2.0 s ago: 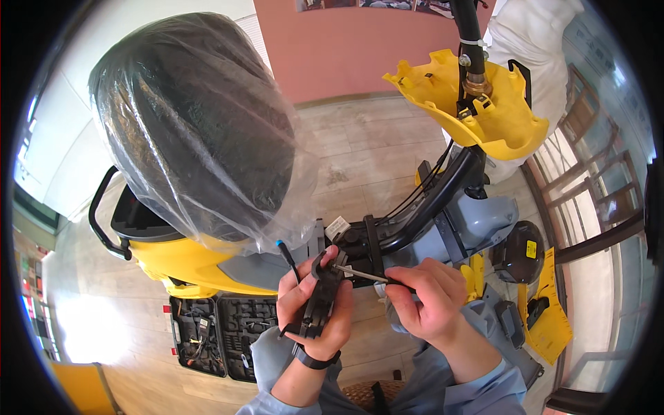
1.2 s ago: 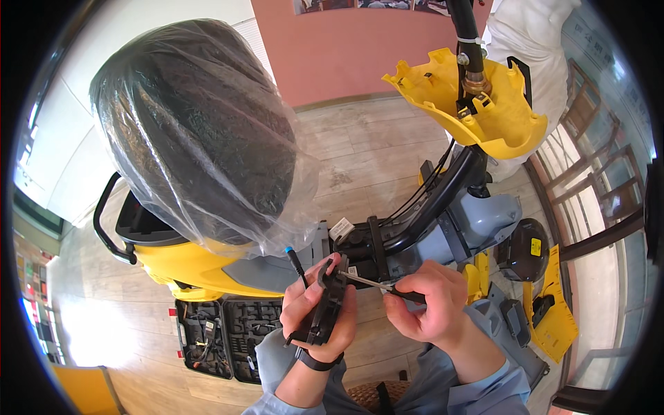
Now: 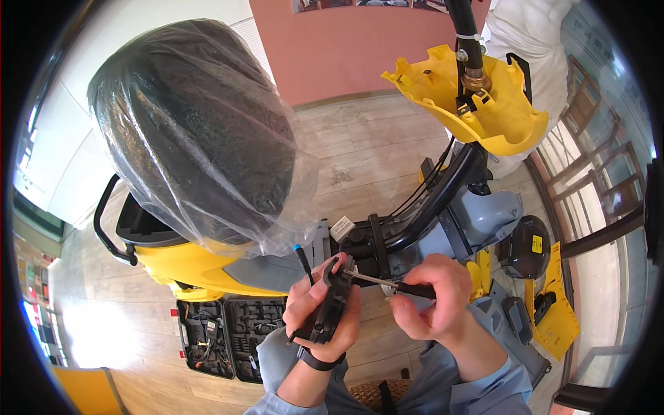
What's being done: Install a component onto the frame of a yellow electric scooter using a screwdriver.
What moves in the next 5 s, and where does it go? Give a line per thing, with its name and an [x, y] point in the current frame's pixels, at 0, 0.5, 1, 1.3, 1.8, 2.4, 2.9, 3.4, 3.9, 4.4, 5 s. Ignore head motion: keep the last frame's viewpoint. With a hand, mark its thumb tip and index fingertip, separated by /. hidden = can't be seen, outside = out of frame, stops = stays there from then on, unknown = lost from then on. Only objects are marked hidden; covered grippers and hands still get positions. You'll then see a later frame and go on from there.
black oval scooter display unit: [331, 304] [332, 305] [323, 307] [330, 309] [330, 313] [329, 310] [322, 304] [330, 310] [323, 289] [353, 288] [368, 281]
black-handled screwdriver: [398, 286] [401, 284] [389, 284] [396, 285] [386, 286] [387, 289] [383, 289] [381, 289] [388, 277] [430, 257] [434, 248]
left hand: [354, 290]/[322, 288] [353, 291]/[328, 289] [344, 289]/[318, 290] [349, 291]/[330, 290] [351, 290]/[320, 293] [347, 292]/[321, 290] [348, 289]/[312, 286] [346, 295]/[323, 294] [355, 286]/[321, 264] [358, 288]/[356, 253] [382, 285]/[365, 246]
right hand: [387, 291]/[404, 282] [393, 288]/[410, 279] [380, 290]/[398, 279] [388, 289]/[404, 279] [383, 288]/[394, 284] [379, 294]/[394, 285] [379, 293]/[388, 285] [377, 291]/[389, 293] [395, 269]/[398, 291] [391, 270]/[423, 269] [395, 256]/[424, 260]

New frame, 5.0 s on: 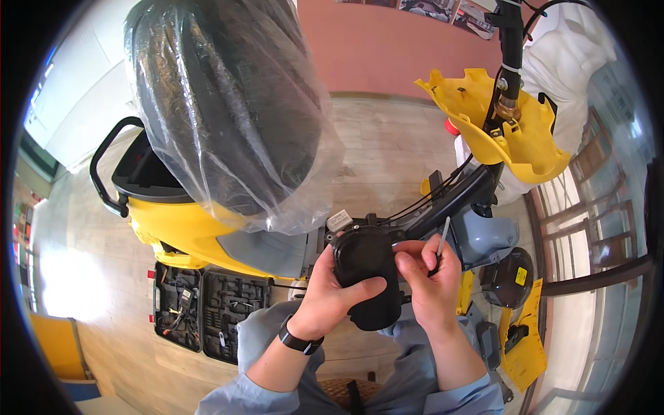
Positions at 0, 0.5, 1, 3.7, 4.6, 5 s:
black oval scooter display unit: [368, 276] [378, 264] [398, 267] hidden hidden [493, 259]
black-handled screwdriver: [438, 255] [449, 305] [455, 301] hidden hidden hidden
left hand: [383, 283]/[371, 241] [368, 259]/[366, 221] [390, 283]/[385, 225] [218, 327]/[219, 327] [219, 326]/[218, 325] [206, 326]/[205, 327]
right hand: [400, 256]/[426, 266] [394, 289]/[432, 301] [400, 287]/[439, 299] [512, 214]/[506, 219] [522, 227]/[515, 222] [485, 223]/[473, 223]

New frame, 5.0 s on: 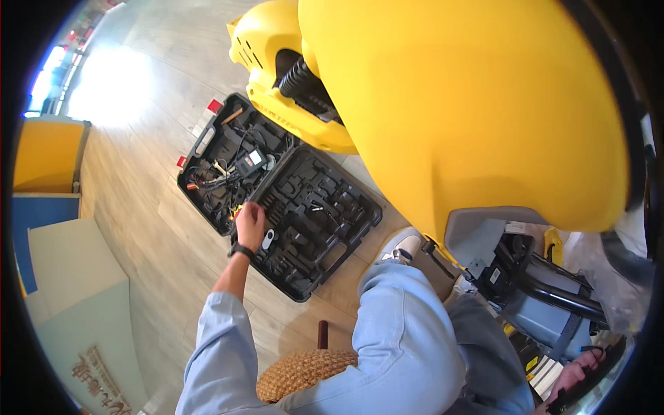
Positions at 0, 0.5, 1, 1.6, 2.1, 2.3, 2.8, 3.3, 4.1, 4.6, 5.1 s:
black oval scooter display unit: [586, 386] [572, 352] [586, 352] [581, 358] [586, 357] [588, 359] [587, 361] [588, 365] [585, 365] stops
black-handled screwdriver: hidden [601, 355] [590, 367] [598, 365] [598, 372] [597, 376] [596, 377] [597, 382] [599, 373] [599, 371] [599, 368]
small silver screw: hidden hidden hidden [603, 342] [602, 346] [602, 347] [601, 351] [599, 356] [597, 365] [600, 356] [602, 348]
left hand: [260, 209]/[257, 210] [389, 366]/[395, 370] [599, 345]/[600, 341] [603, 343]/[607, 332] [596, 348]/[604, 344] [595, 347]/[605, 340] [595, 357]/[602, 348] [594, 363]/[600, 351] [595, 363]/[602, 360] [596, 361]/[601, 361] [598, 348]/[606, 346]
right hand: [602, 360]/[601, 354] [585, 354]/[588, 358] [588, 356]/[586, 366] [591, 358]/[591, 363] [591, 362]/[591, 370] [590, 366]/[592, 373] [590, 368]/[592, 375] [588, 377]/[590, 379] [592, 371]/[591, 372] [591, 370]/[591, 371] [593, 364]/[590, 370]

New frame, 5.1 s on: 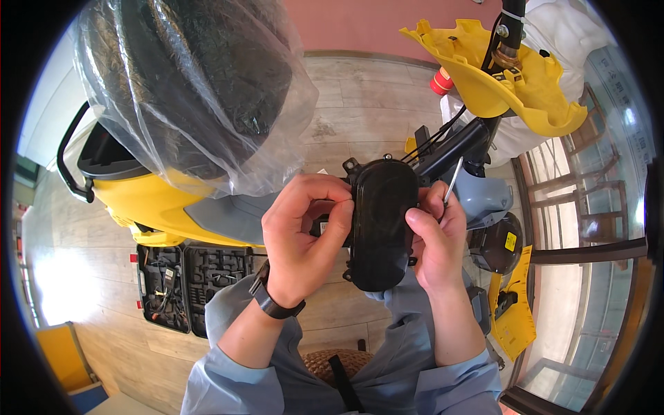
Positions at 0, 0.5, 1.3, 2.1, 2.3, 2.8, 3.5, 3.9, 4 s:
black oval scooter display unit: [382, 224] [380, 225] [381, 222] [384, 225] [388, 226] [384, 227] [389, 221] [374, 204] [365, 201]
black-handled screwdriver: [445, 201] [445, 204] [448, 206] [450, 205] [453, 205] [451, 205] [455, 208] [449, 216] [446, 225]
left hand: [345, 205]/[344, 194] [341, 204]/[334, 191] [338, 210]/[345, 205] [346, 211]/[353, 198] [349, 214]/[353, 200] [344, 217]/[347, 207] [365, 231]/[351, 198] [369, 228]/[350, 190] [363, 225]/[344, 187]
right hand: [407, 212]/[434, 216] [402, 212]/[431, 217] [402, 216]/[435, 219] [410, 218]/[437, 218] [415, 216]/[441, 218] [409, 222]/[436, 220] [413, 217]/[441, 218] [446, 207]/[438, 218] [438, 223]/[433, 228]

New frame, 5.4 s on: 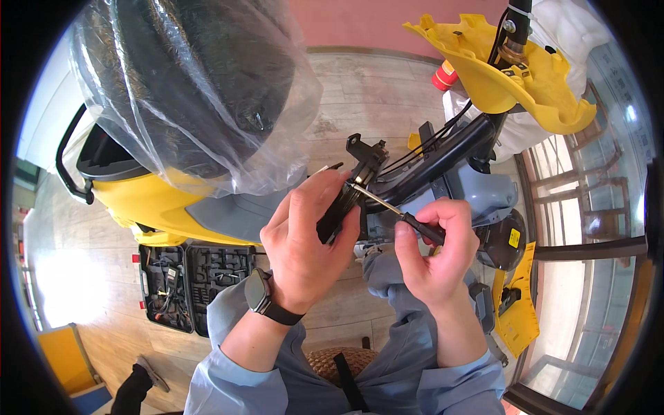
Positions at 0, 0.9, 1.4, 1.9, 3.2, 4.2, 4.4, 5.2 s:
left hand: [350, 209]/[332, 177] [341, 212]/[333, 199] [333, 208]/[336, 181] [337, 209]/[338, 177] [338, 213]/[326, 234] [348, 218]/[329, 246] [351, 218]/[330, 251] [348, 216]/[329, 252]
right hand: [396, 222]/[415, 215] [396, 227]/[410, 220] [398, 221]/[408, 224] [393, 227]/[411, 218] [391, 228]/[411, 222] [403, 227]/[417, 214] [418, 232]/[450, 213] [410, 230]/[455, 227]

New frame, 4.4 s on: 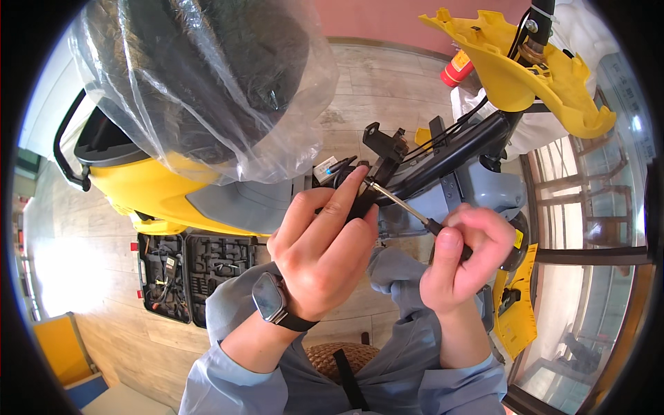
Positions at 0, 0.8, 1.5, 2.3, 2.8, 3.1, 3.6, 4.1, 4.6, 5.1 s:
black oval scooter display unit: [369, 189] [367, 188] [372, 190] [365, 186] [367, 188] [368, 190] [378, 192] [397, 214] [411, 210] [377, 193]
black-handled screwdriver: [431, 224] [428, 222] [432, 220] [422, 216] [423, 217] [421, 218] [430, 223] [471, 186] [497, 198] [482, 235]
small silver screw: [368, 182] [366, 183] [375, 190] [366, 178] [369, 180] [371, 181] [381, 186] [389, 184] [396, 183] [367, 201]
right hand: [435, 229]/[469, 211] [428, 227]/[476, 226] [409, 221]/[436, 208] [410, 224]/[436, 215] [409, 224]/[431, 218] [413, 219]/[427, 220] [419, 226]/[436, 215] [436, 195]/[459, 194] [446, 203]/[480, 204] [468, 239]/[467, 230]

